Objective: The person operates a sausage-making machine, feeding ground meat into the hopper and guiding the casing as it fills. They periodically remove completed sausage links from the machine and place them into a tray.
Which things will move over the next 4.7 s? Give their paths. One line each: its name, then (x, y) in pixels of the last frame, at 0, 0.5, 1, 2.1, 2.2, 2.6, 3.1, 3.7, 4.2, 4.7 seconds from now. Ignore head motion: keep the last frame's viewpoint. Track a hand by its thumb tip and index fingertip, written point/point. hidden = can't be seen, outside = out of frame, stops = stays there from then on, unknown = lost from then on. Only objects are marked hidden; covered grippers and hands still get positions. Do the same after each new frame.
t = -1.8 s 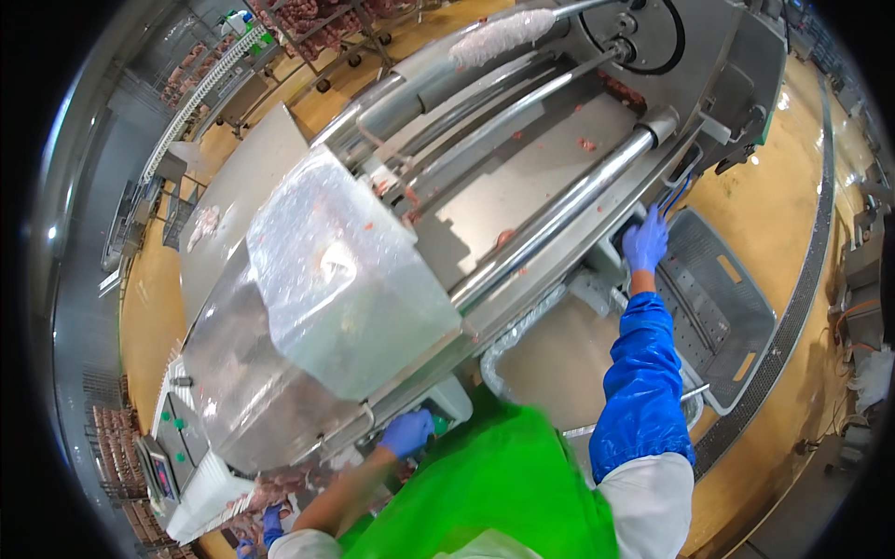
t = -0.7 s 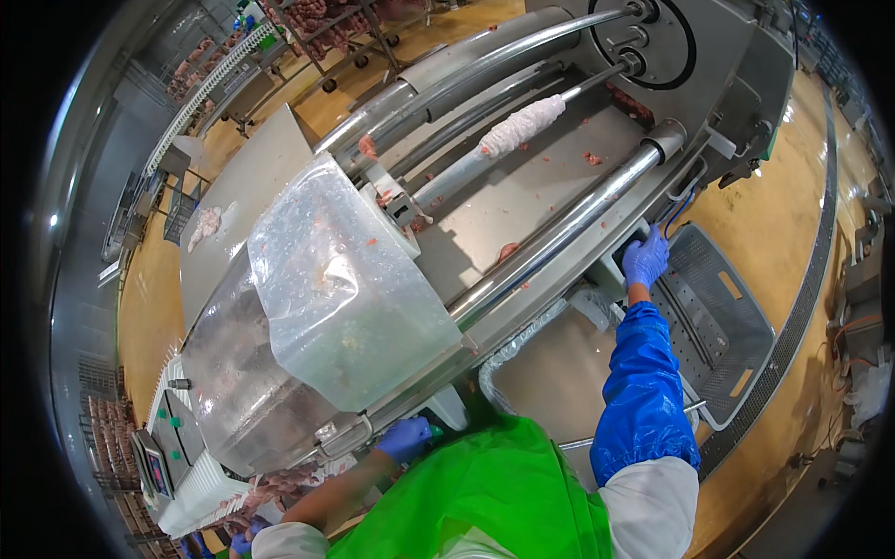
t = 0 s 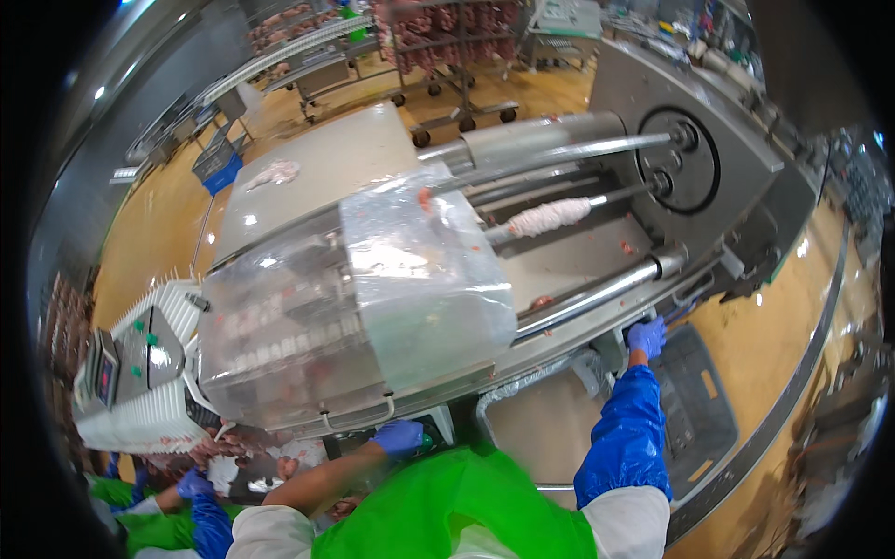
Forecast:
long steel casing rod: (559, 486) (559, 486) (559, 486) (559, 486) (559, 486) (559, 486) (559, 486) (559, 486) (559, 486) (585, 479)
white bunched sausage casing: hidden hidden hidden hidden hidden hidden hidden hidden (591, 493) (609, 483)
pink sausage piece: hidden hidden hidden hidden hidden hidden hidden hidden (397, 470) (314, 479)
left hand: (425, 445)/(418, 442) (408, 434)/(407, 431) (407, 432)/(404, 431) (412, 443)/(412, 439) (412, 445)/(411, 440) (427, 432)/(424, 429) (428, 429)/(428, 424) (430, 442)/(431, 436) (395, 456)/(406, 468) (289, 449)/(296, 454)
right hand: (644, 323)/(660, 315) (534, 257)/(529, 243) (547, 236)/(539, 233) (576, 229)/(568, 221) (575, 227)/(567, 218) (596, 310)/(614, 307) (517, 325)/(526, 310) (509, 355)/(512, 347) (449, 460)/(451, 452) (629, 468)/(614, 469)

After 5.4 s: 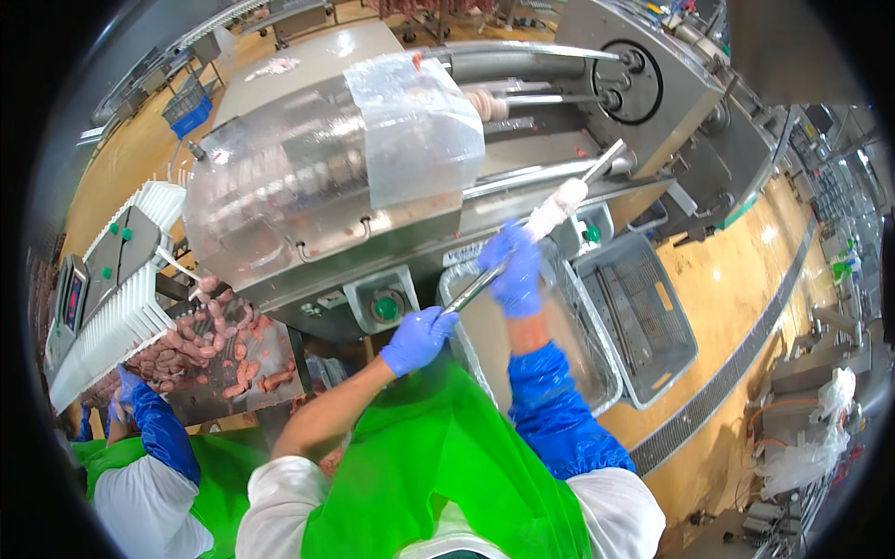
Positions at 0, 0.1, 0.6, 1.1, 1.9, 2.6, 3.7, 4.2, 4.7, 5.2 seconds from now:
long steel casing rod: (531, 232) (502, 217) (505, 233) (498, 251) (444, 259) (371, 307) (342, 299) (350, 293) (347, 287) (338, 261)
white bunched sausage casing: (554, 210) (525, 182) (542, 197) (505, 246) (402, 280) (322, 322) (381, 312) (378, 305) (392, 284) (403, 246)
left hand: (453, 312)/(446, 321) (451, 297)/(449, 299) (451, 299)/(431, 302) (442, 305)/(422, 308) (388, 291)/(376, 259) (378, 305)/(372, 300) (324, 297)/(316, 290) (324, 286)/(317, 284) (336, 293)/(329, 287) (361, 282)/(324, 256)
right hand: (509, 222)/(507, 244) (450, 242)/(451, 261) (507, 207)/(500, 217) (547, 190)/(541, 199) (528, 232)/(583, 199) (503, 268)/(528, 272) (498, 265)/(508, 261) (504, 259)/(512, 260) (491, 258)/(497, 259) (467, 222)/(486, 232)

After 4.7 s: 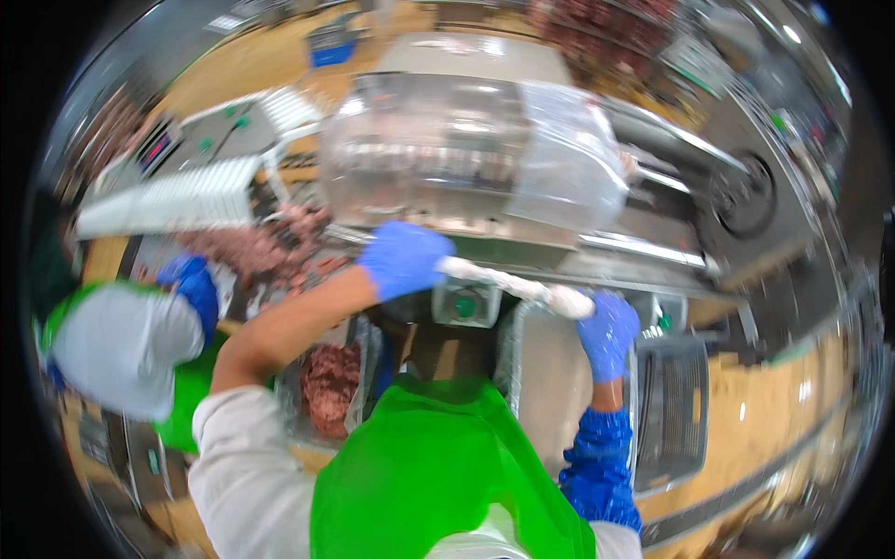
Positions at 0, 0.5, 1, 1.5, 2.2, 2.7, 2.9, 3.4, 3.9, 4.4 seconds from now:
long steel casing rod: (475, 273) (474, 249) (424, 116) (411, 87) (403, 93) (460, 92) (467, 91) (528, 131) (459, 96) (461, 91)
white bunched sausage casing: (529, 289) (539, 265) (501, 109) (478, 66) (471, 74) (506, 94) (516, 93) (644, 159) (497, 98) (500, 93)
left hand: (441, 272)/(436, 264) (473, 274)/(449, 235) (384, 134)/(354, 126) (394, 105)/(367, 106) (379, 110)/(366, 104) (424, 99)/(408, 92) (433, 97)/(417, 89) (502, 132)/(493, 114) (418, 105)/(408, 93) (426, 98)/(413, 87)
right hand: (584, 305)/(588, 308) (583, 265)/(594, 281) (605, 119)/(614, 76) (613, 124)/(605, 118) (355, 214)/(339, 183) (536, 108)/(524, 85) (544, 110)/(530, 87) (553, 128)/(557, 89) (529, 109)/(526, 92) (535, 109)/(530, 92)

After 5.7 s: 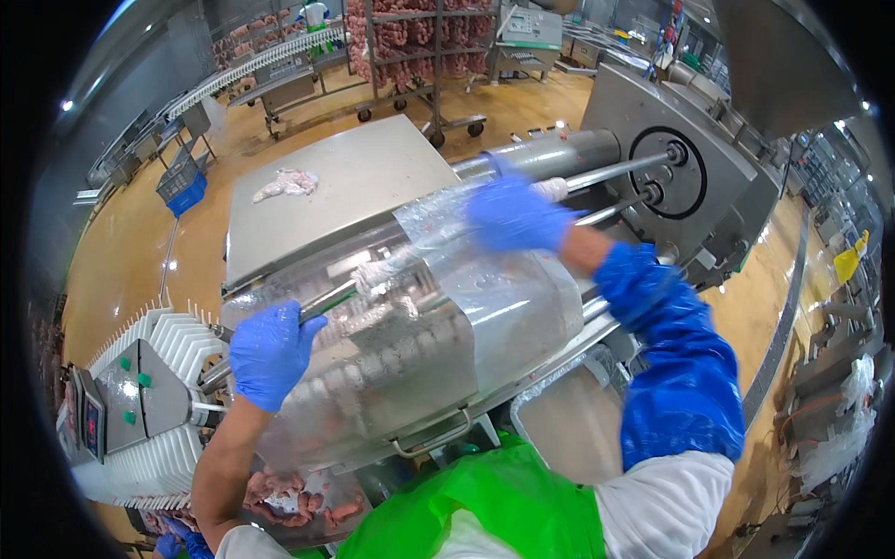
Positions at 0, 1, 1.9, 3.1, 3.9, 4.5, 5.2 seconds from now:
long steel casing rod: (336, 296) (323, 277) hidden hidden hidden hidden hidden
white bunched sausage casing: (468, 224) (579, 175) (591, 167) (504, 197) (542, 197) (539, 187) (537, 188)
left hand: (321, 320)/(293, 323) (300, 301)/(278, 285) (591, 183)/(584, 179) (455, 232)/(436, 238) (287, 345)/(284, 365) (286, 360)/(285, 365) (431, 482)/(435, 492)
right hand: (483, 238)/(490, 228) (470, 232)/(464, 225) (677, 322)/(672, 319) (535, 203)/(557, 153) (601, 255)/(615, 241) (552, 281)/(550, 281) (572, 289)/(562, 284)

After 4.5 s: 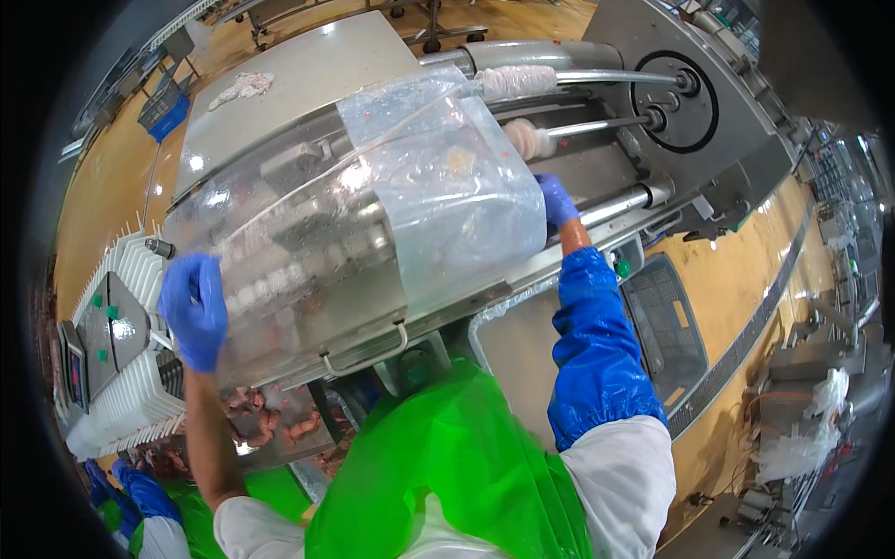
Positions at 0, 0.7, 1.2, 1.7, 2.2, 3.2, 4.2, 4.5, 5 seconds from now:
white bunched sausage casing: (515, 82) (540, 83) stops
left hand: (211, 269)/(212, 275) (378, 402)/(383, 413) (283, 409)/(271, 403) (410, 375)/(408, 370) (417, 367)/(415, 362) (410, 378)/(409, 374) stops
right hand: (528, 193)/(526, 193) (545, 202)/(534, 194) (506, 158)/(499, 151) (521, 165)/(512, 155) (605, 271)/(631, 256) (598, 276)/(627, 261) (612, 271)/(629, 261) stops

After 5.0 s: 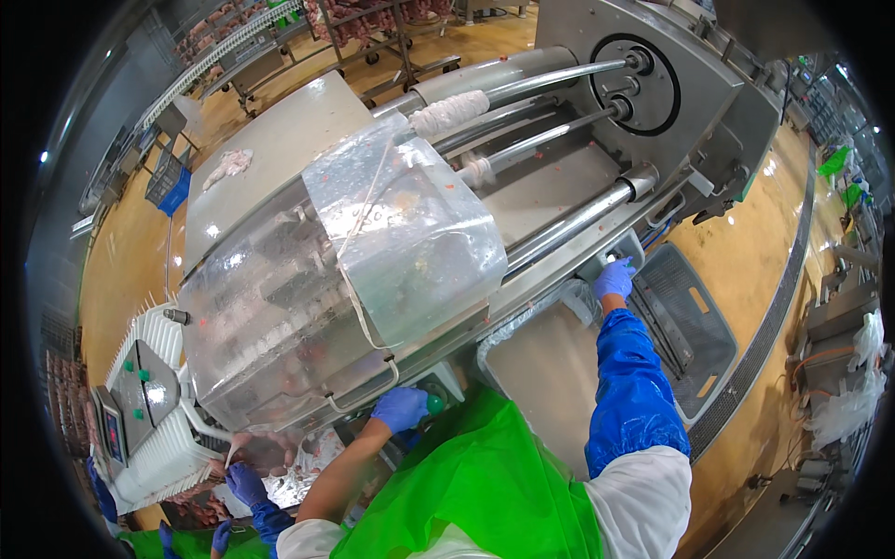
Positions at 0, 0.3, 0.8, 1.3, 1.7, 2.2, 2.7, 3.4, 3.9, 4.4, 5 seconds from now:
right hand: (613, 273)/(630, 259) (612, 266)/(614, 264) (609, 271)/(613, 267) (602, 280)/(619, 264) (609, 273)/(611, 270) (600, 273)/(605, 270) (602, 278)/(610, 265) (465, 188)/(457, 155) (507, 229)/(507, 222) (495, 278)/(499, 251) (460, 207)/(453, 201)

